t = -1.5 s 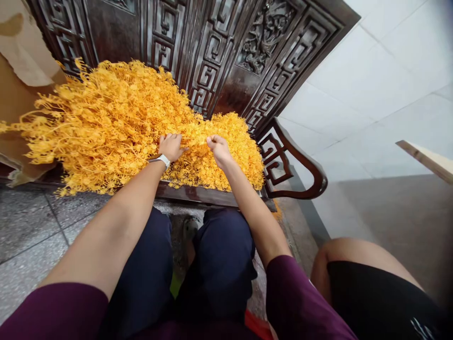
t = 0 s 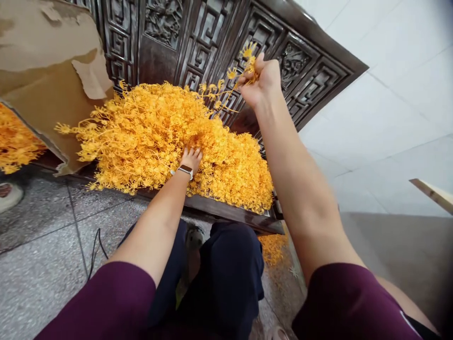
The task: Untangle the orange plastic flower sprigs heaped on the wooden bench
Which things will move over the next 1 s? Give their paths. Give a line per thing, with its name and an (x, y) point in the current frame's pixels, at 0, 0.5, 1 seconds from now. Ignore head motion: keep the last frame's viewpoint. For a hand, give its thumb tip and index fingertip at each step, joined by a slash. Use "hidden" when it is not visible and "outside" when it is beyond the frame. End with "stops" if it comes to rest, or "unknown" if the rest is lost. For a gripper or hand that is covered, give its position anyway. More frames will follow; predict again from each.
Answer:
left hand: (199, 162)/(203, 153) (198, 170)/(203, 161) (199, 173)/(202, 157)

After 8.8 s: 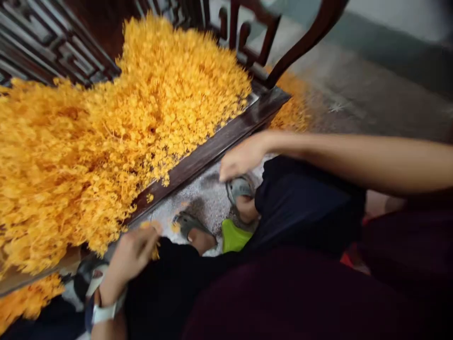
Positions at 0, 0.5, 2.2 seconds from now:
orange plastic flower sprig: (152, 236) (175, 211) (170, 230)
left hand: (160, 232)/(151, 248) (176, 221)/(166, 235) (176, 235)/(175, 241)
right hand: (221, 187)/(239, 182) (263, 258)/(261, 239) (153, 211)/(167, 195)

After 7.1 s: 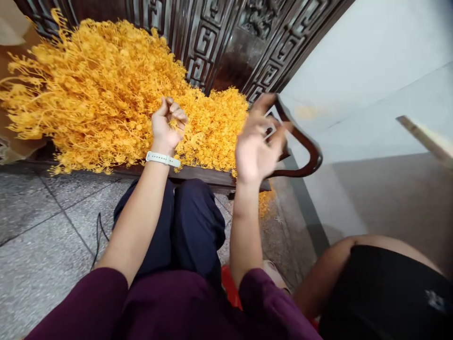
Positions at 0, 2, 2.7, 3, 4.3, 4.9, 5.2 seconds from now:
orange plastic flower sprig: (174, 123) hidden (178, 144) (182, 146) (206, 154) (177, 139) (179, 143)

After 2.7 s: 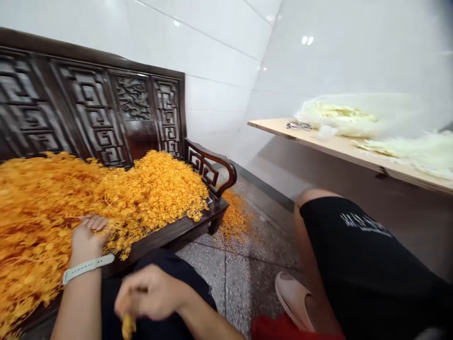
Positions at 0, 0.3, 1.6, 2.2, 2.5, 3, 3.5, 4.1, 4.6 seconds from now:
orange plastic flower sprig: (105, 236) (112, 234) (134, 229) (104, 230) (106, 234) (131, 231) (138, 230) (110, 226) (116, 228)
left hand: (96, 203)/(95, 220) (97, 213)/(97, 218) (121, 199)/(127, 205) (85, 217)/(85, 221) (88, 212)/(89, 219) (105, 211)/(111, 216) (120, 204)/(123, 209) (100, 217)/(98, 220) (105, 213)/(103, 218)

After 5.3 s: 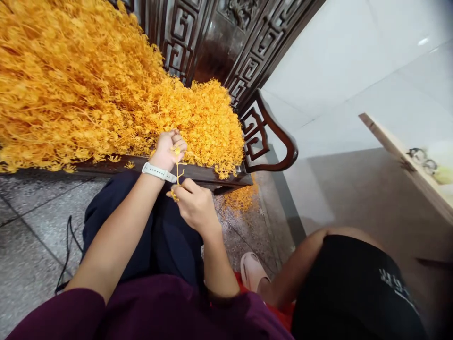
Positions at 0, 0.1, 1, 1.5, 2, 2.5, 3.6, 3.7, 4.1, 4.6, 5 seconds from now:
orange plastic flower sprig: (176, 168) (180, 169) (159, 142) (174, 144) (174, 165) (169, 152) hidden hidden hidden hidden hidden
orange plastic flower sprig: hidden hidden hidden hidden hidden hidden hidden hidden (242, 171) (277, 137) (259, 138)
left hand: (178, 131)/(175, 132) (179, 132)/(176, 133) (155, 119)/(155, 123) (167, 119)/(170, 126) (173, 118)/(173, 123) (164, 116)/(170, 122) (230, 170)/(229, 172) (233, 184)/(229, 183) (238, 181)/(239, 175) (280, 135)/(276, 127) (254, 124)/(255, 120)
right hand: (171, 194)/(171, 195) (175, 197)/(176, 196) (254, 81)/(234, 109) (183, 150)/(183, 146) (160, 203)/(153, 210) (238, 91)/(216, 123) unknown

